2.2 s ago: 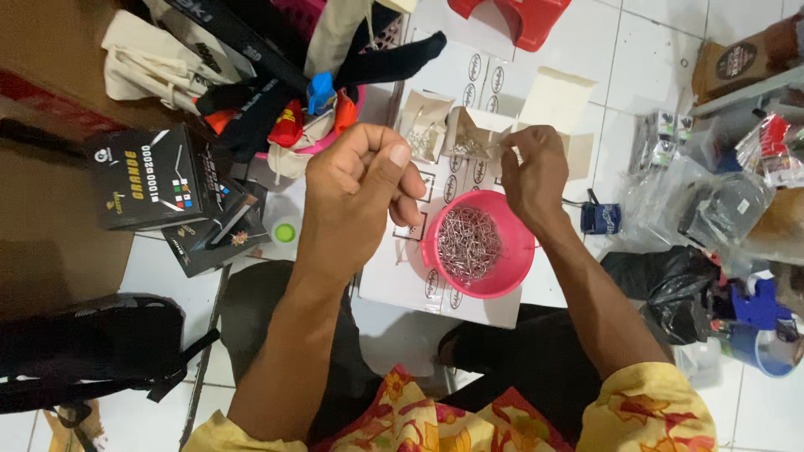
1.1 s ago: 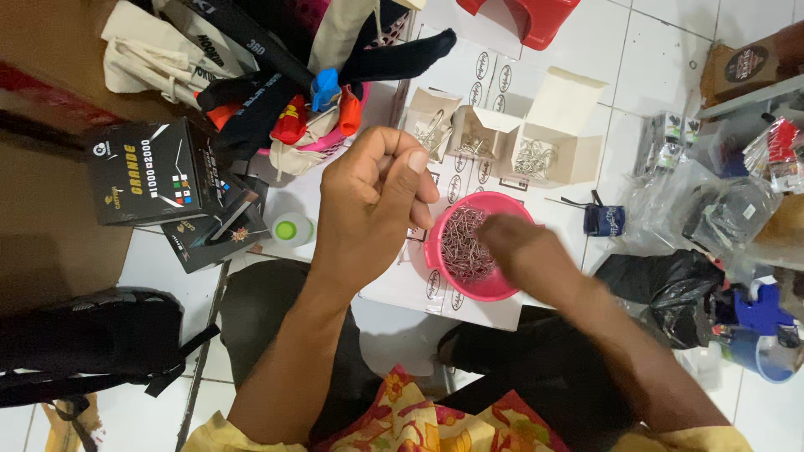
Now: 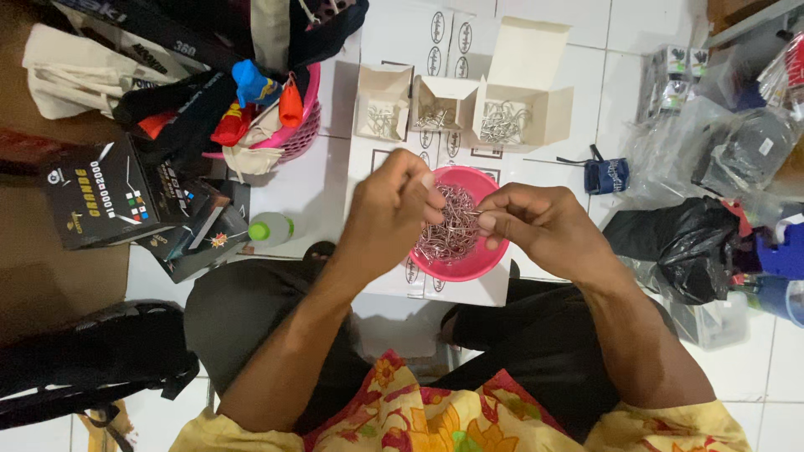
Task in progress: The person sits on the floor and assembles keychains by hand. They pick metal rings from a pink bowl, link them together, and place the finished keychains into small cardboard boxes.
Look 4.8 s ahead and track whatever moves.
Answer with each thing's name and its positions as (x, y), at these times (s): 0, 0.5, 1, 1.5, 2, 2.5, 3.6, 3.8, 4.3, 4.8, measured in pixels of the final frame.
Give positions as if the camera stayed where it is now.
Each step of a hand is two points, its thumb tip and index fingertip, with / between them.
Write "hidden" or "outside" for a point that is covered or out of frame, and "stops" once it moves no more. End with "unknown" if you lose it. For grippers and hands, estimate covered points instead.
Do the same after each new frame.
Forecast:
silver metal hook: hidden (472, 223) (480, 231) (470, 232) (314, 175) (251, 171) (253, 175) (299, 169) (386, 184) (459, 197)
silver metal hook: (467, 215) (481, 184) (483, 189) (478, 185) (269, 89) (199, 79) (201, 85) (254, 88) (433, 179) (461, 182)
silver metal hook: hidden hidden hidden (502, 218) (472, 228) hidden hidden hidden hidden hidden
left hand: (422, 175)/(430, 184) (458, 193)/(461, 202) (469, 198)/(464, 206) (460, 190)/(453, 197) (255, 121)/(272, 129) (185, 123)/(208, 131) (187, 126)/(214, 131) (244, 119)/(267, 130) (402, 166)/(409, 174) (444, 209)/(444, 217)
right hand: (484, 221)/(476, 217) (493, 218)/(489, 217) (506, 226)/(489, 221) (509, 214)/(501, 209) (473, 217)/(475, 216) (412, 134)/(406, 144) (387, 117)/(375, 111) (373, 168)/(362, 142) (468, 183)/(457, 179) (490, 188)/(479, 185)

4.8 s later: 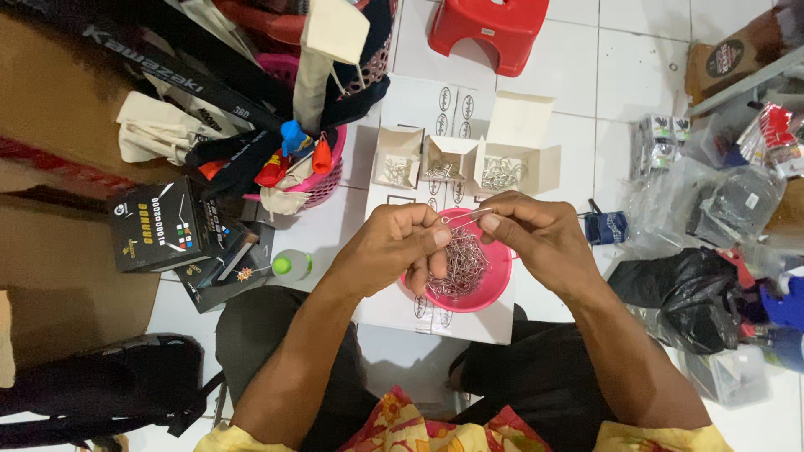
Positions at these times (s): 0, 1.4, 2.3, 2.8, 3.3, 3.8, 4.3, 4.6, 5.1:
silver metal hook: (460, 226) (428, 198) (423, 198) (420, 198) hidden hidden hidden hidden (495, 256)
silver metal hook: (462, 216) (518, 167) hidden hidden hidden hidden hidden hidden hidden
silver metal hook: hidden hidden hidden hidden hidden (469, 240) (478, 232) (497, 220) (493, 241)
left hand: (447, 235)/(448, 244) (412, 202)/(415, 214) (405, 199)/(412, 209) (407, 200)/(414, 209) (416, 202)/(422, 210) (459, 228)/(467, 234) (463, 225)/(470, 233) (474, 236)/(476, 245) (479, 262)/(482, 263)
right hand: (486, 221)/(477, 219) (535, 168)/(532, 163) (452, 276)/(448, 262) (454, 267)/(452, 262) (466, 260)/(458, 256) (477, 245)/(477, 237) (490, 232)/(489, 221) (515, 217)/(516, 208) (513, 239)/(510, 232)

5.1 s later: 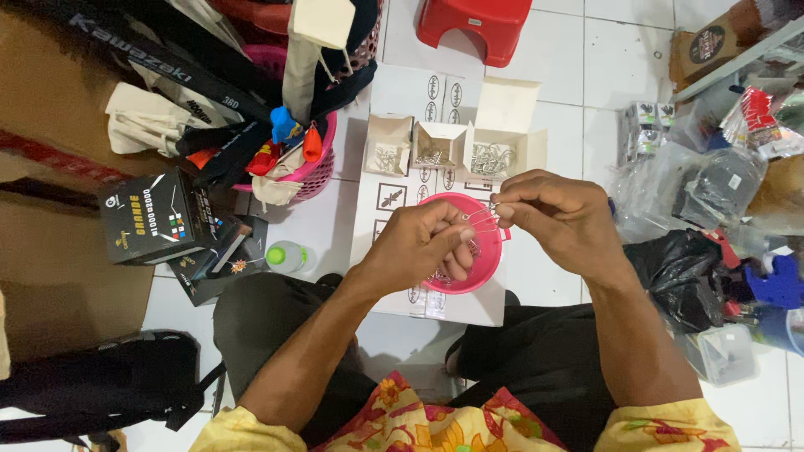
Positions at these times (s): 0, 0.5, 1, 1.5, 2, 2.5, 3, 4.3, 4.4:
silver metal hook: (484, 230) (487, 243) (480, 235) (467, 261) (343, 164) (343, 174) hidden hidden hidden
silver metal hook: (481, 213) (489, 227) (486, 227) (472, 232) hidden hidden hidden hidden hidden
left hand: (469, 236)/(472, 237) (472, 237)/(475, 247) (467, 228)/(468, 239) (451, 258)/(452, 265) (334, 175)/(341, 180) (331, 173)/(338, 184) (363, 172)/(370, 181) (420, 190)/(422, 199) (426, 193)/(428, 201)
right hand: (500, 211)/(498, 204) (507, 224)/(496, 225) (505, 226)/(497, 228) (487, 231)/(487, 230) (444, 162)/(455, 171) (439, 156)/(436, 153) (448, 266)/(432, 250) (479, 221)/(473, 226) (473, 229)/(467, 230)

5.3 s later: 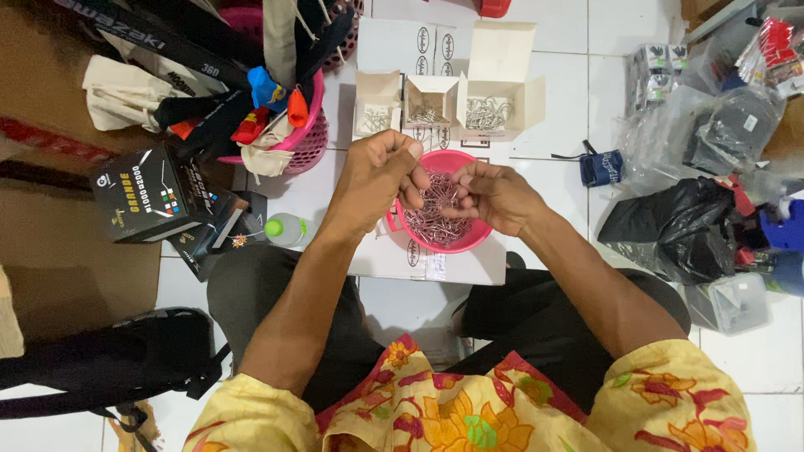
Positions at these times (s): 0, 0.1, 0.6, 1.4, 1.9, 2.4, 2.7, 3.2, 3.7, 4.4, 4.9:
silver metal hook: (455, 188) (448, 192) (451, 189) (448, 179) (446, 182) (455, 178) (455, 173) (449, 176) (464, 169) (489, 160) (496, 170)
left hand: (418, 146)/(422, 155) (419, 146)/(423, 155) (427, 153)/(430, 160) (429, 153)/(434, 164) (433, 160)/(441, 165) (436, 150)/(443, 159) (435, 150)/(446, 158) (446, 149)/(455, 161) (428, 154)/(439, 162) (455, 164)/(462, 173) (478, 186)/(477, 195)
right hand: (460, 180)/(453, 178) (457, 185)/(447, 183) (462, 182)/(451, 175) (466, 185)/(457, 175) (457, 196)/(453, 193) (465, 187)/(461, 187) (465, 182)/(466, 179) (458, 178)/(465, 174) (448, 181)/(444, 184) (509, 150)/(504, 143) (519, 162)/(511, 160)

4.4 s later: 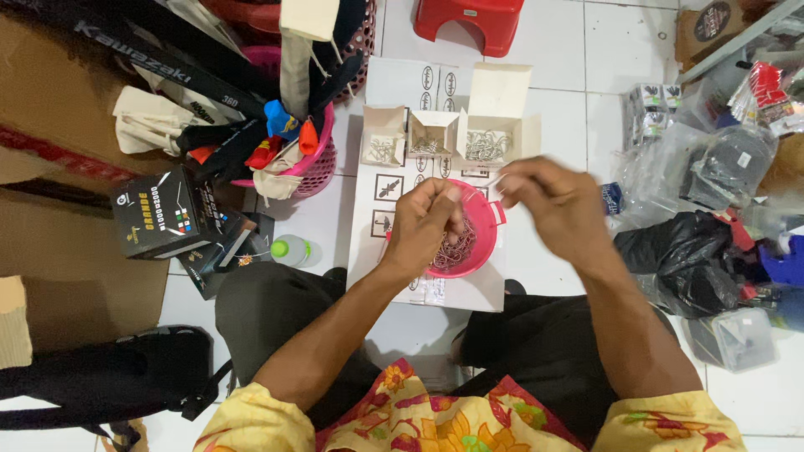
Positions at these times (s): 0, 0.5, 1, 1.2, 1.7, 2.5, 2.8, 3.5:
silver metal hook: (485, 190) (490, 200) (517, 154) (524, 141) (494, 137) hidden hidden hidden
left hand: (454, 192)/(460, 201) (474, 214)/(473, 222) (465, 203)/(467, 210) (430, 173)/(434, 180) (386, 156)/(392, 167) (378, 149)/(385, 163) (387, 153)/(392, 166) (441, 185)/(447, 195)
right hand: (504, 181)/(499, 175) (511, 193)/(503, 191) (514, 171)/(509, 174) (542, 139)/(538, 137) (511, 132)/(505, 130) (435, 245)/(434, 241) (442, 235)/(441, 230) (467, 196)/(467, 195)

